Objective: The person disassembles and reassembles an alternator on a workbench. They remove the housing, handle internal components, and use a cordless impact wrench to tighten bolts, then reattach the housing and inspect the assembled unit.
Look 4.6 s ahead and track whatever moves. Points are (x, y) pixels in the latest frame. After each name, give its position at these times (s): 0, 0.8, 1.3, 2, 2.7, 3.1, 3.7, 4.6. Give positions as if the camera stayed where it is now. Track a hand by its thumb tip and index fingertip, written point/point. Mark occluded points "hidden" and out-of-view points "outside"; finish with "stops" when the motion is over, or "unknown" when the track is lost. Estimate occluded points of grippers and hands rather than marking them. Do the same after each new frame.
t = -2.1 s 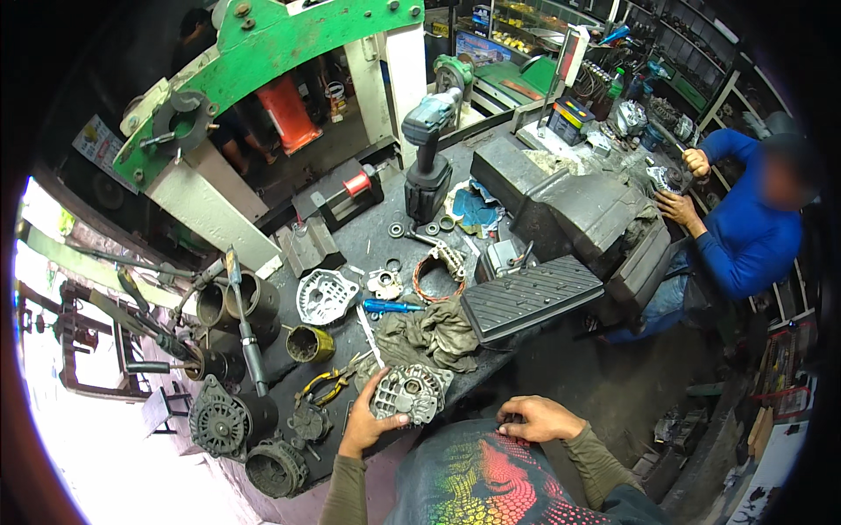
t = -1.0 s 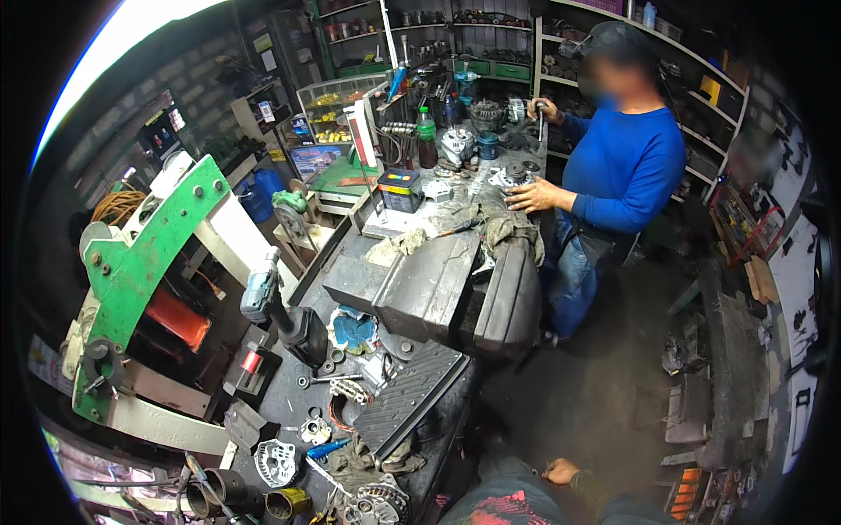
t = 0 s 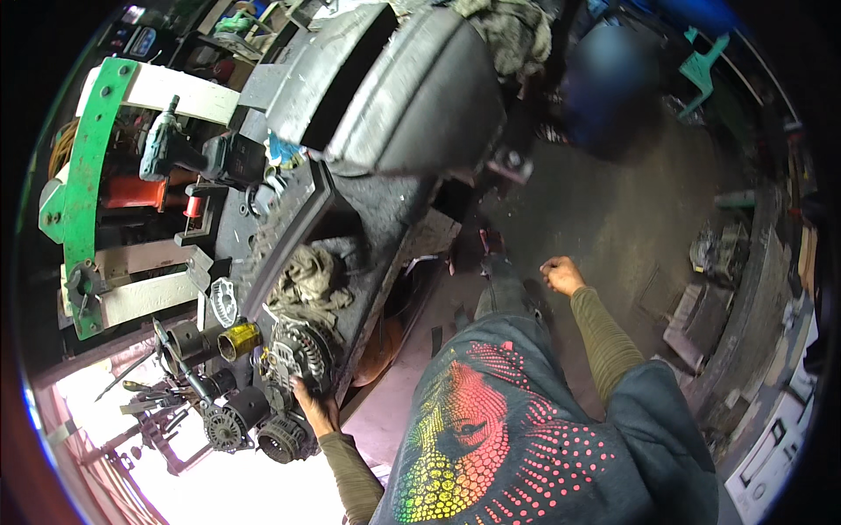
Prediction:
silver alternator with pulley: (300, 354) (296, 329) (303, 338) (295, 358) (315, 340) stops
blue-handled screwdriver: (260, 284) (260, 284) (260, 284) (260, 284) (260, 284) (258, 277) (161, 308) (261, 373)
left hand: (290, 377)/(295, 360) (287, 343)/(287, 327) (310, 347)/(294, 346) (327, 353)/(299, 340) (330, 360)/(296, 332) (328, 361)/(296, 332) (328, 362)/(296, 329) (326, 360)/(291, 327)
right hand: (540, 268)/(540, 272) (563, 354)/(562, 357) (545, 311)/(548, 315) (295, 365)/(279, 360) (274, 286)/(274, 275) (271, 268)/(266, 260) (184, 323)/(164, 292) (262, 379)/(252, 369)

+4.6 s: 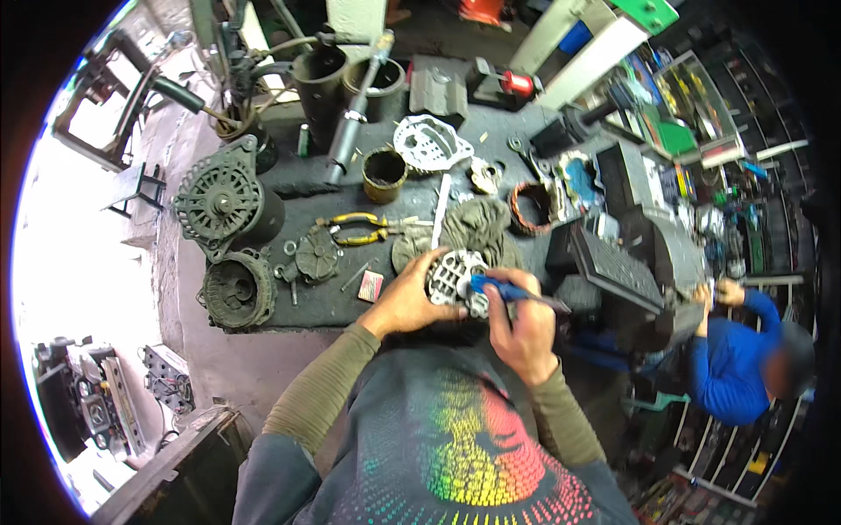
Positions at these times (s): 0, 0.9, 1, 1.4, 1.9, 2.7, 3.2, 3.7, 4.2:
silver alternator with pulley: (459, 282) (459, 278) (463, 281) (466, 275) (463, 281) (461, 283) (479, 291) (476, 266) (464, 244)
blue-handled screwdriver: (506, 290) (497, 304) (506, 298) (515, 274) (522, 256) (518, 230) (514, 232) (526, 274) (526, 274)
left hand: (462, 317)/(443, 248) (471, 309)/(453, 244) (471, 309)/(454, 244) (475, 297)/(454, 242) (471, 300)/(447, 242) (412, 265)/(440, 267) (432, 268)/(479, 288) (423, 272)/(445, 288) (426, 289)/(407, 279)
right hand: (490, 290)/(501, 273) (508, 296)/(516, 283) (504, 293)/(515, 282) (528, 258)/(551, 240) (507, 280)/(512, 265) (510, 251)/(495, 251) (505, 244)/(498, 244) (494, 219)/(491, 234) (481, 212)/(482, 224)

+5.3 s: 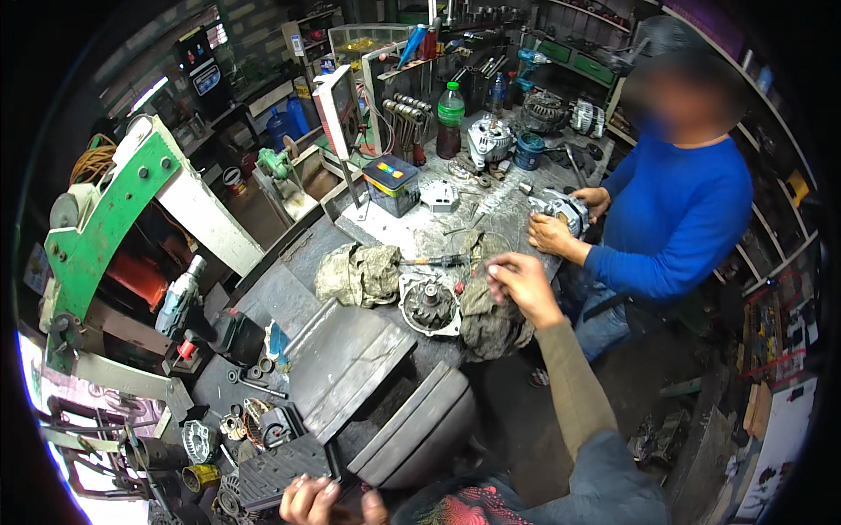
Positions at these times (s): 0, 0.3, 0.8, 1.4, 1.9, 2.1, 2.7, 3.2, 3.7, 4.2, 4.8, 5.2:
bunch of long bolts: hidden (471, 204) (462, 200) (446, 234) (431, 214) (352, 508) outside outside outside (240, 519) (229, 513) (220, 466)
left hand: (363, 491)/(323, 481) (397, 449)/(349, 441) (393, 449)/(347, 444) (394, 443)/(353, 434) (379, 445)/(353, 427) (307, 467)/(348, 430) (286, 516)/(293, 508) outside outside/(249, 519) (242, 515)/(246, 506) (234, 506)/(237, 500) (229, 463)/(226, 455)
right hand: (492, 268)/(486, 266) (473, 214)/(482, 210) (468, 210)/(468, 208) (445, 240)/(447, 232) (430, 226)/(426, 232) (361, 522)/(354, 500) outside (252, 512)/(248, 508) (258, 521)/(250, 515) (263, 519)/(254, 513) stops

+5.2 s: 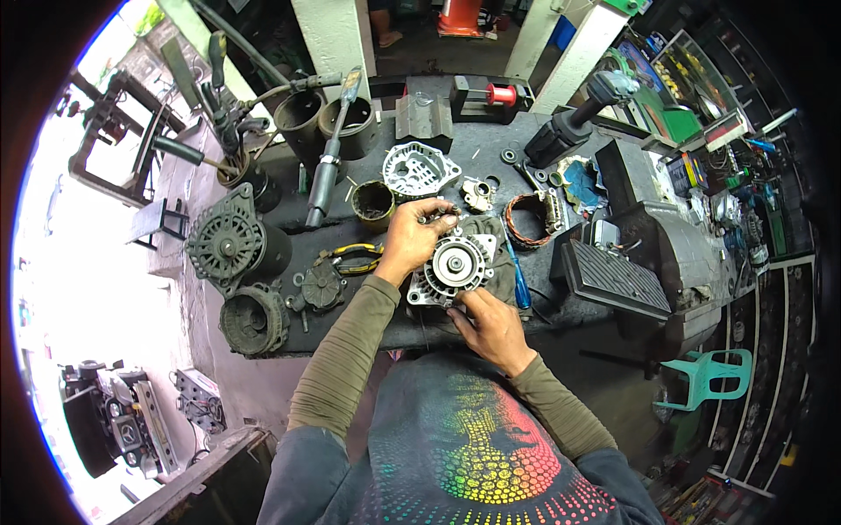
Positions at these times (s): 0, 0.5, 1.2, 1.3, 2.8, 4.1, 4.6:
bunch of long bolts: (435, 217) (434, 226) (389, 258) (390, 257) (410, 271) (415, 257) (413, 258)
left hand: (455, 221)/(453, 211) (441, 224)/(446, 215) (383, 261)/(394, 259) (385, 262)/(394, 261) (414, 283)/(408, 265) (411, 259)/(410, 251) (411, 260)/(404, 257)
right hand: (452, 314)/(459, 300) (482, 279)/(486, 260) (456, 233)/(465, 227) (457, 236)/(465, 229) (509, 284)/(511, 275) (492, 280)/(494, 259) (490, 279)/(492, 264)

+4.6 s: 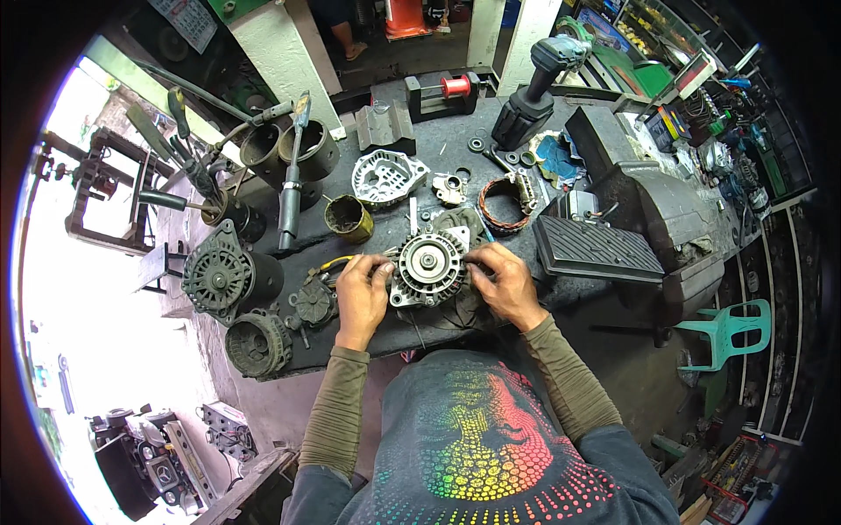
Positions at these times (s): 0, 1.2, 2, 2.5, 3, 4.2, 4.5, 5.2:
blue-handled screwdriver: (488, 234) (488, 234) (499, 248) (450, 171) (463, 169) (347, 292) (332, 287) (291, 306)
left hand: (391, 265)/(384, 262) (390, 264)/(385, 258) (416, 285)/(396, 251) (426, 301)/(399, 247) (423, 300)/(397, 249) (401, 264)/(400, 255) stops
right hand: (471, 270)/(470, 255) (497, 264)/(501, 254) (500, 255)/(514, 245) (449, 169)/(471, 157) (464, 159)/(483, 156) (452, 248)/(444, 243) (427, 245)/(425, 240) (384, 265)/(369, 254)

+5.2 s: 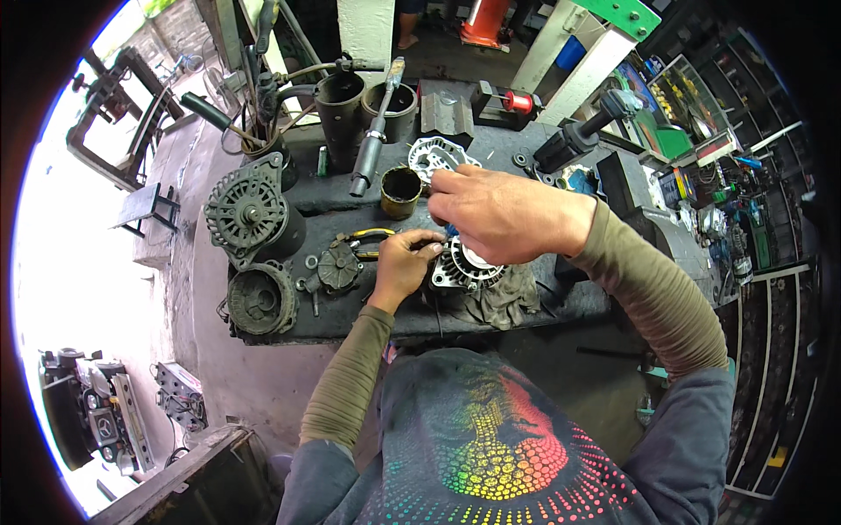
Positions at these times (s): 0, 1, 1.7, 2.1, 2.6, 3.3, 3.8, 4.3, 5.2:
blue-handled screwdriver: (452, 230) (457, 220) (449, 198) (460, 202) (476, 199) (587, 231) (546, 310) (524, 167) (538, 205)
left hand: (442, 248)/(442, 237) (460, 274)/(446, 239) (458, 274)/(441, 237) (459, 276)/(443, 239) (456, 275)/(443, 239) (451, 276)/(440, 237) (456, 288)/(440, 229) stops
right hand: (462, 236)/(451, 222) (453, 215)/(450, 199) (432, 216)/(425, 186) (447, 195)/(452, 164) (449, 203)/(467, 164) (577, 228)/(596, 207) (558, 319)/(558, 309) (509, 182)/(521, 181) (524, 217)/(539, 221)

